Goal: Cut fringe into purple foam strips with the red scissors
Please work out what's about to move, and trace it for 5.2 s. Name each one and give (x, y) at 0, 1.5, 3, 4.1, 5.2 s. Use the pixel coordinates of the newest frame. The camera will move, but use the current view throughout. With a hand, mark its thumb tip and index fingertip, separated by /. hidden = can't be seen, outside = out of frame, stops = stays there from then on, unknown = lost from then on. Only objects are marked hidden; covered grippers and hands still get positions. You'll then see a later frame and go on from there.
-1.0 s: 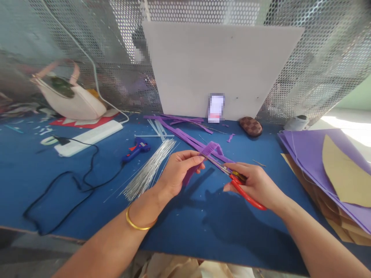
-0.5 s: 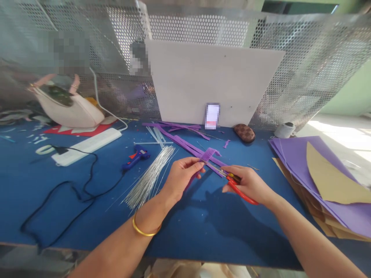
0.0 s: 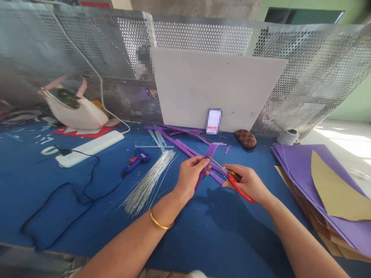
red-handled scissors: (232, 178) (235, 188) stops
fringed purple foam strip: (208, 156) (210, 164) stops
left hand: (211, 159)/(210, 161) (211, 168)/(212, 172) (211, 168)/(211, 173) (210, 168)/(211, 171) (211, 168)/(212, 170)
right hand: (221, 182)/(220, 168) (223, 195)/(222, 174) (225, 197)/(222, 180) (223, 195)/(222, 175) (225, 195)/(223, 177)

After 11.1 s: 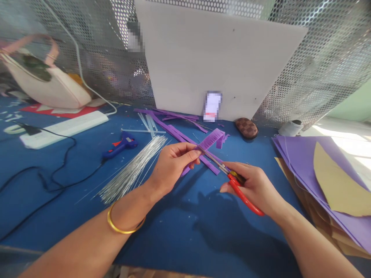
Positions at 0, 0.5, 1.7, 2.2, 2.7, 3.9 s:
right hand: (219, 187)/(218, 170) (218, 187)/(219, 163) stops

